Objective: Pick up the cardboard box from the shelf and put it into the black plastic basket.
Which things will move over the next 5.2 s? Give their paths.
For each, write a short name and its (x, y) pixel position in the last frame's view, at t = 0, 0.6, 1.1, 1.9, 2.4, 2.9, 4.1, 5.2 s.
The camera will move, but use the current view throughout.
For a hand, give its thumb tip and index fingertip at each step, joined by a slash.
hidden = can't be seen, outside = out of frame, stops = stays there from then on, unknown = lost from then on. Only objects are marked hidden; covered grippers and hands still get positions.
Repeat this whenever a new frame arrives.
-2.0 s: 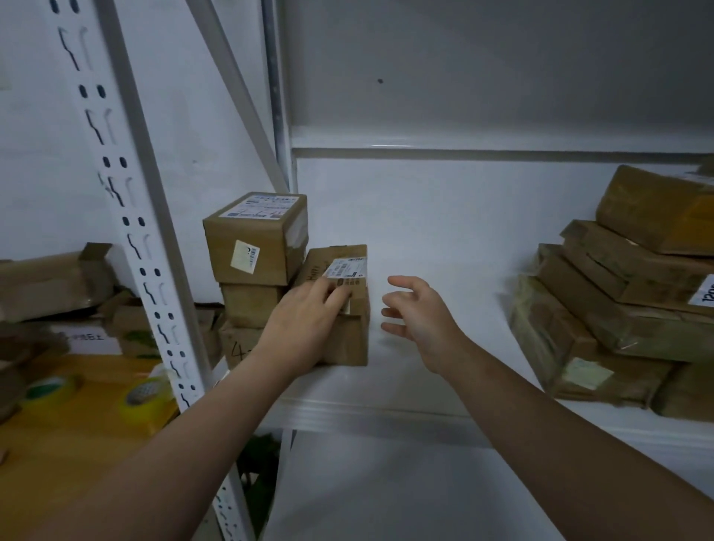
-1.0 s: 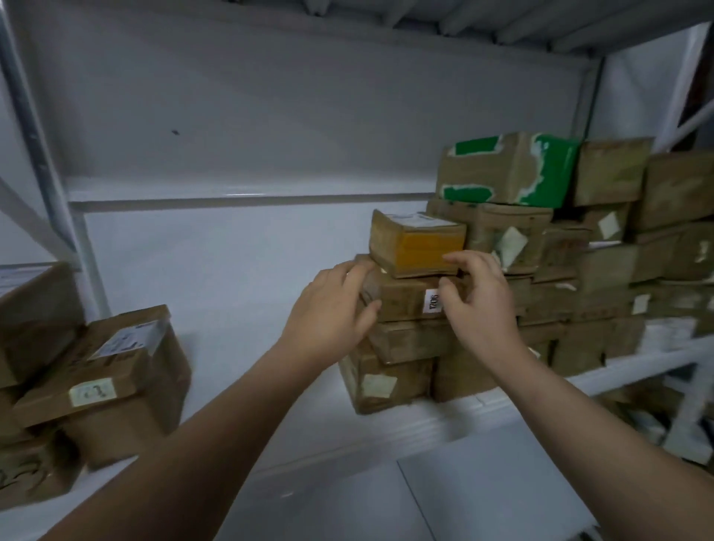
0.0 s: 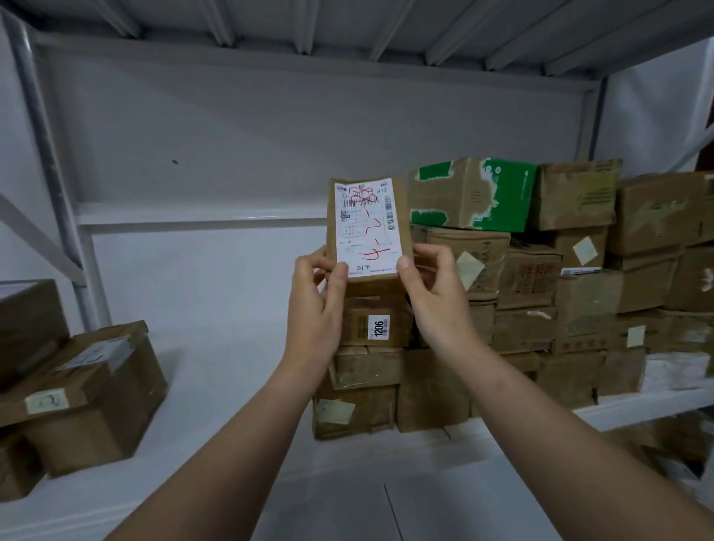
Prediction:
small cardboard box with orange tape: (369, 232) (281, 295) (190, 352) (164, 418) (149, 407) (141, 419) stops
flat cardboard box with 1206 sticker: (375, 319) (375, 319) (375, 319) (375, 319) (375, 319) (375, 319) (339, 255) (291, 269)
left hand: (341, 263)/(339, 263) (226, 348)/(224, 317) (131, 413)/(126, 379) (60, 458)/(53, 402) (68, 433)/(71, 389) (202, 409)/(207, 369) (295, 302)/(274, 271) (226, 264)/(183, 243)
right hand: (399, 257)/(406, 246) (317, 329)/(326, 279) (229, 377)/(233, 334) (174, 442)/(179, 407) (170, 430)/(185, 387) (270, 385)/(270, 366) (367, 310)/(386, 274) (370, 281)/(405, 240)

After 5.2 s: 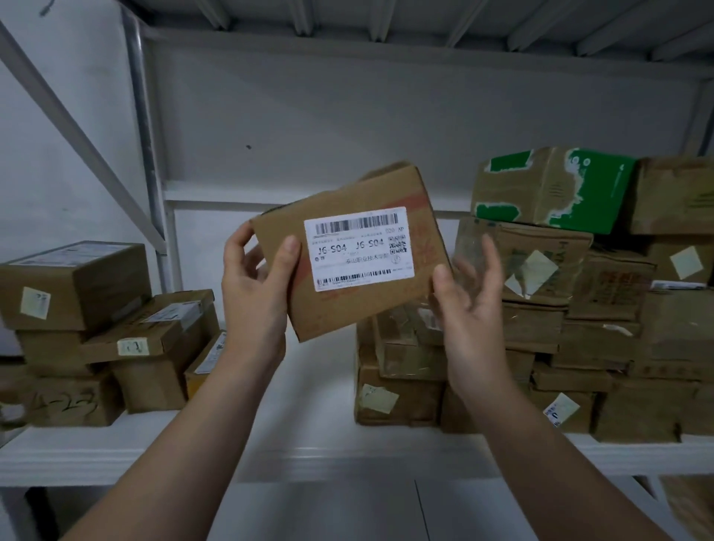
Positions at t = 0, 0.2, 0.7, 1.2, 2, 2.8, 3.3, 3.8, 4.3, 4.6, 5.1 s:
flat cardboard box with 1206 sticker: (353, 251) (354, 260) (344, 270) (290, 314) (228, 331) stops
long cardboard box marked 4-2-14: (409, 348) (409, 348) (409, 348) (409, 348) (409, 348) (409, 348) (413, 323) (381, 317) (329, 333) (283, 384) (203, 412)
left hand: (296, 239)/(258, 216) (298, 239)/(265, 214) (285, 247)/(257, 225) (240, 336)/(225, 334) (185, 360)/(185, 330) (320, 368)/(321, 331) (408, 373)/(422, 337) (320, 374)/(298, 315) (229, 383)/(213, 311) (158, 429)/(136, 334) (54, 444)/(48, 420)
right hand: (435, 268)/(475, 230) (430, 279)/(440, 242) (415, 293)/(425, 259) (313, 315)/(347, 279) (264, 321)/(278, 332) (353, 343)/(348, 335) (472, 371)/(466, 362) (428, 309)/(471, 281) (412, 319)/(436, 301) (366, 363)/(403, 350) (278, 435)/(302, 405)

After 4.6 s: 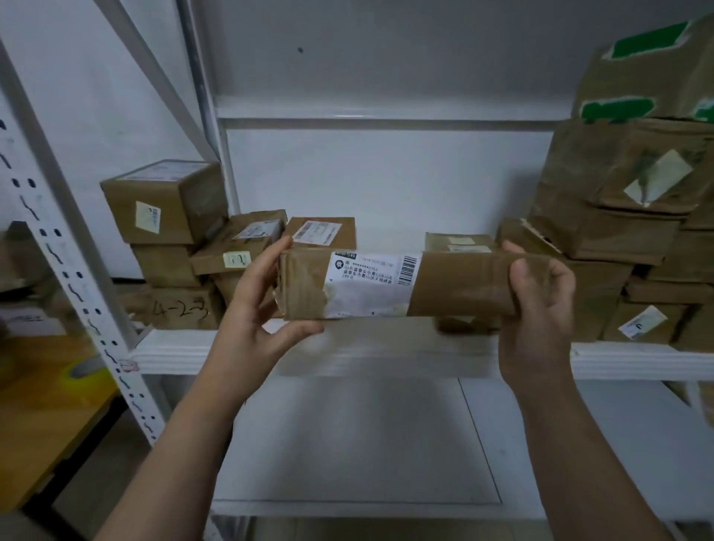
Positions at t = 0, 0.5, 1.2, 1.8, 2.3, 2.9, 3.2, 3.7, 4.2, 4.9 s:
long cardboard box marked 4-2-14: (411, 284) (332, 310) (336, 289) (263, 210) (247, 216) (245, 225) stops
cardboard box with 122 label: (462, 248) (462, 248) (462, 248) (462, 248) (462, 248) (462, 248) (462, 248) (508, 280) (501, 268) (510, 278)
left hand: (319, 318)/(294, 232) (227, 329)/(225, 308) (268, 359)/(272, 311) (274, 279)/(255, 231) (262, 273)/(257, 217) (344, 266)/(335, 224) (440, 299)/(432, 264) (462, 270)/(450, 267) (441, 281)/(424, 262) (420, 245)/(430, 239)
right hand: (515, 259)/(528, 254) (420, 326)/(428, 304) (443, 235)/(450, 229) (323, 243)/(325, 225) (326, 272)/(331, 245) (387, 271)/(383, 255) (484, 307)/(478, 295) (530, 302)/(529, 276) (507, 270)/(490, 272) (517, 264)/(503, 236)

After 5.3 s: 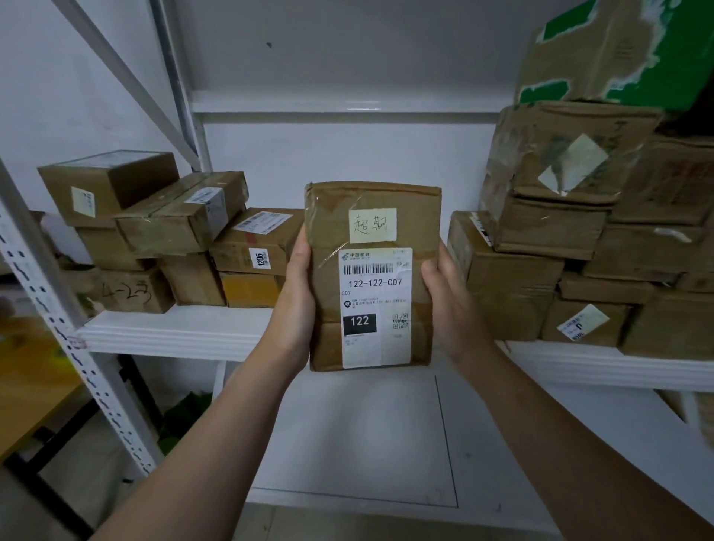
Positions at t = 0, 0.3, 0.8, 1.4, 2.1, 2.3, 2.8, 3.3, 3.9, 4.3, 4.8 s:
cardboard box with 122 label: (371, 276) (370, 303) (401, 462) hidden hidden outside outside outside outside outside outside
left hand: (305, 235)/(342, 232) (323, 282)/(313, 261) (339, 432)/(361, 422) unknown
right hand: (424, 259)/(417, 229) (427, 290)/(411, 284) (479, 481)/(475, 446) unknown

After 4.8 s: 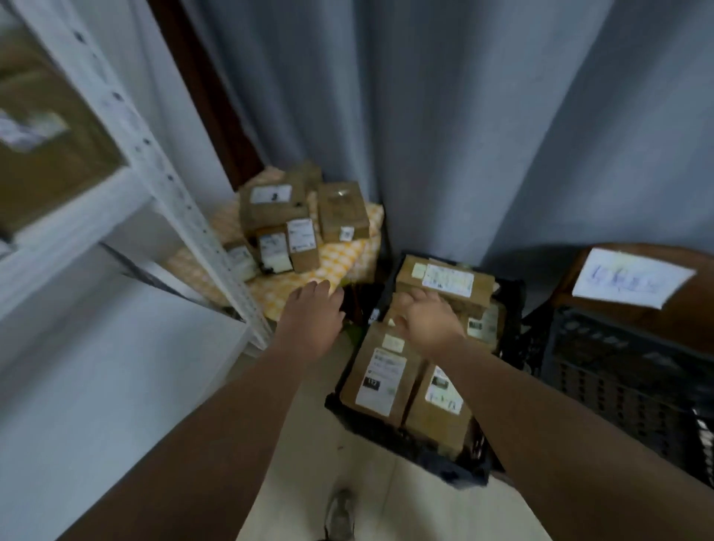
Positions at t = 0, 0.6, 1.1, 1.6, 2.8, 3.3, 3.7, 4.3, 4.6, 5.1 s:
left hand: (341, 305)/(339, 281) (49, 400)/outside unknown
right hand: (395, 312)/(395, 290) (212, 300)/(185, 234) unknown

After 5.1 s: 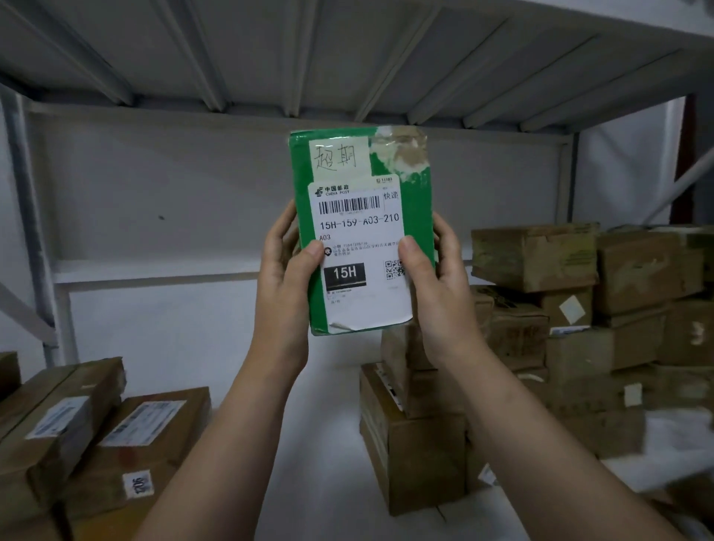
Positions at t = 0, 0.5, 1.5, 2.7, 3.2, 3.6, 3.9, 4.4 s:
green cardboard box: (361, 230) outside hidden outside outside outside outside outside
left hand: (325, 244)/(302, 206) outside/(637, 299) outside outside outside outside outside outside
right hand: (397, 238)/(415, 205) outside unknown

